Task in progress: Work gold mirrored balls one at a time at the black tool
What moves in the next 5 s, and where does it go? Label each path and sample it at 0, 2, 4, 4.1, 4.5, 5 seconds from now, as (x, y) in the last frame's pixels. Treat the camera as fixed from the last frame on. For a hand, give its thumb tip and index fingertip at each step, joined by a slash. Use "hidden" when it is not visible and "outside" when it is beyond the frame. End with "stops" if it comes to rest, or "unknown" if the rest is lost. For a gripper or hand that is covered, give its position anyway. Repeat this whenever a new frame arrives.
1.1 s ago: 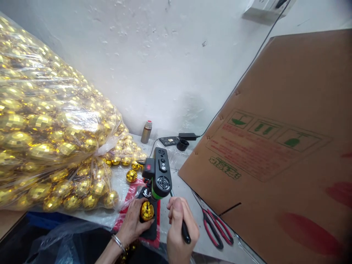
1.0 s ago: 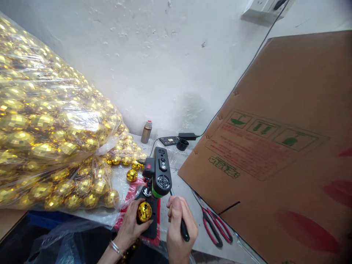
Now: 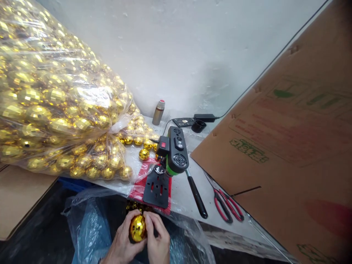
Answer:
gold mirrored ball: (144, 155) (144, 155) (154, 186) (156, 186) stops
black drill press lever: (197, 197) (197, 197) (197, 197) (197, 198) (195, 202) (187, 199)
left hand: (141, 233)/(140, 213) (142, 220)/(141, 204) (159, 190)/(156, 177) (158, 190)/(157, 177) (161, 191)/(159, 179) (161, 191)/(160, 181)

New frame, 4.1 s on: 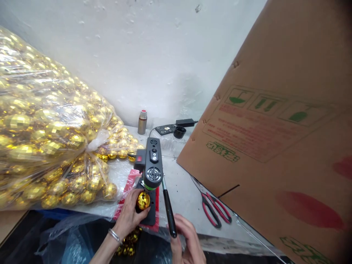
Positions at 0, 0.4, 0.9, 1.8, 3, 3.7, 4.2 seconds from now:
gold mirrored ball: (111, 191) (111, 191) (111, 191) (111, 191) hidden (123, 193) (127, 196)
black drill press lever: (169, 214) (168, 218) (164, 215) (157, 218) (165, 217) (168, 218) (171, 213)
left hand: (145, 206)/(143, 191) (148, 206)/(146, 192) (148, 206)/(147, 195) (149, 206)/(146, 194) (112, 185)/(116, 183) (122, 184)/(126, 186) (133, 193)/(132, 192)

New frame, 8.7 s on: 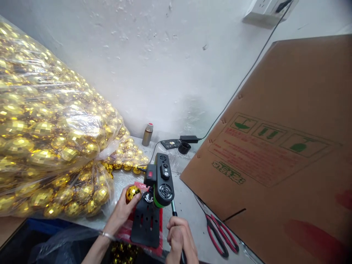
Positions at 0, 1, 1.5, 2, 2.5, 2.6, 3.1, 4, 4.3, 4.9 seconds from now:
gold mirrored ball: (133, 194) (144, 214) (148, 217) (148, 217) (149, 217) (148, 217) (149, 216) hidden hidden hidden
black drill press lever: (179, 239) (182, 239) (180, 242) (175, 242) (175, 243) (174, 243) (170, 242) (180, 236) (179, 238) (178, 239)
left hand: (137, 191)/(135, 187) (148, 218)/(144, 204) (151, 224)/(150, 209) (152, 223)/(150, 210) (151, 223)/(150, 208) (151, 223)/(150, 208) (152, 223)/(150, 208) (130, 242)/(124, 215) (106, 187)/(88, 177) (124, 196)/(130, 186)
right hand: (178, 225)/(167, 243) (178, 226)/(168, 239) (177, 231)/(167, 245) (175, 236)/(162, 244) (174, 238)/(162, 244) (174, 238)/(162, 245) (170, 239)/(159, 244) (176, 222)/(167, 239) (176, 222)/(165, 238) (175, 226)/(165, 241)

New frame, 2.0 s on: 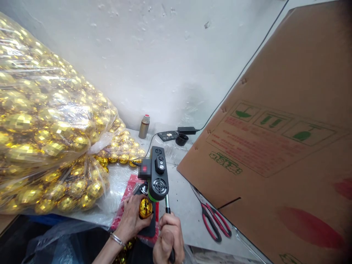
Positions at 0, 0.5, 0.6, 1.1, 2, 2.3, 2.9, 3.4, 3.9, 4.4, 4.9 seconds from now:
gold mirrored ball: hidden hidden hidden hidden hidden hidden (124, 188) (123, 196) (121, 202) (134, 202) (141, 205)
black drill press lever: (171, 235) (170, 235) (169, 236) (165, 233) (175, 230) (174, 232) (173, 233) (173, 233) (176, 232) (180, 227) (179, 231)
left hand: (149, 214)/(147, 202) (148, 214)/(147, 200) (148, 214)/(147, 200) (149, 214)/(147, 200) (128, 233)/(121, 207) (101, 182)/(82, 173) (121, 189)/(126, 180) (128, 198)/(128, 191) (126, 203)/(121, 193) (138, 203)/(135, 191) (143, 212)/(143, 196)
right hand: (170, 229)/(157, 237) (169, 231)/(157, 237) (169, 231)/(157, 237) (165, 231)/(154, 236) (171, 216)/(161, 233) (171, 216)/(160, 232) (170, 220)/(160, 235) (170, 222)/(161, 238) (172, 218)/(162, 230) (175, 211)/(167, 228) (174, 215)/(165, 229)

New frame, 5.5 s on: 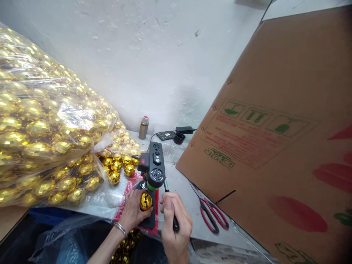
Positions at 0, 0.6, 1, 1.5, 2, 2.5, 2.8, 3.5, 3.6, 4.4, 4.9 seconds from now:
gold mirrored ball: (145, 202) (145, 203) (146, 203) (146, 203) (146, 203) (135, 240) hidden hidden hidden hidden hidden
gold mirrored ball: (114, 177) (114, 177) (114, 177) (114, 177) (114, 177) (114, 177) (114, 176) (136, 194) (141, 197) (145, 201) (144, 201)
black drill press lever: (172, 213) (166, 219) (167, 220) (165, 219) (158, 217) (169, 214) (168, 215) (174, 207) (173, 209) (166, 219) (166, 218)
left hand: (149, 206)/(146, 194) (150, 209)/(146, 198) (149, 209)/(146, 197) (150, 209)/(147, 197) (149, 208)/(147, 196) (135, 218)/(130, 193) (120, 175)/(117, 174) (139, 195)/(136, 187) (143, 202)/(140, 189) (148, 209)/(147, 197) (147, 208)/(147, 197)
right hand: (167, 200)/(161, 212) (164, 214)/(154, 220) (164, 215)/(154, 222) (165, 214)/(154, 223) (157, 220)/(150, 222) (167, 202)/(159, 216) (165, 205)/(158, 219) (169, 194)/(162, 207) (169, 197)/(162, 208) (164, 214)/(155, 223) (165, 215)/(154, 223)

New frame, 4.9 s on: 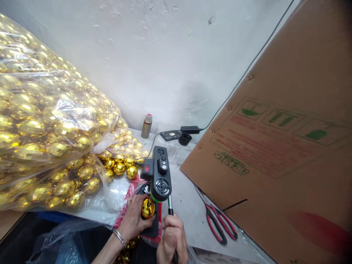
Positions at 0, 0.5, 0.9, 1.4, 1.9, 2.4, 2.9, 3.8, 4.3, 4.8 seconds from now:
gold mirrored ball: (132, 172) (132, 172) (132, 172) (132, 172) (132, 172) (135, 191) (144, 208) (148, 209) stops
black drill press lever: (173, 235) (173, 237) (170, 237) (183, 229) (175, 236) (182, 232) (183, 233) (173, 238) stops
left hand: (150, 215)/(150, 202) (150, 215)/(150, 201) (151, 215)/(150, 201) (148, 220)/(148, 203) (135, 178)/(136, 169) (134, 186)/(134, 180) (146, 213)/(144, 197) (150, 215)/(149, 201) stops
right hand: (172, 231)/(159, 241) (172, 232)/(160, 240) (169, 234)/(157, 237) (176, 216)/(167, 229) (172, 223)/(163, 240) (177, 215)/(168, 231) (177, 215)/(169, 230) (172, 233)/(161, 239) (171, 232)/(160, 237) (171, 231)/(159, 236)

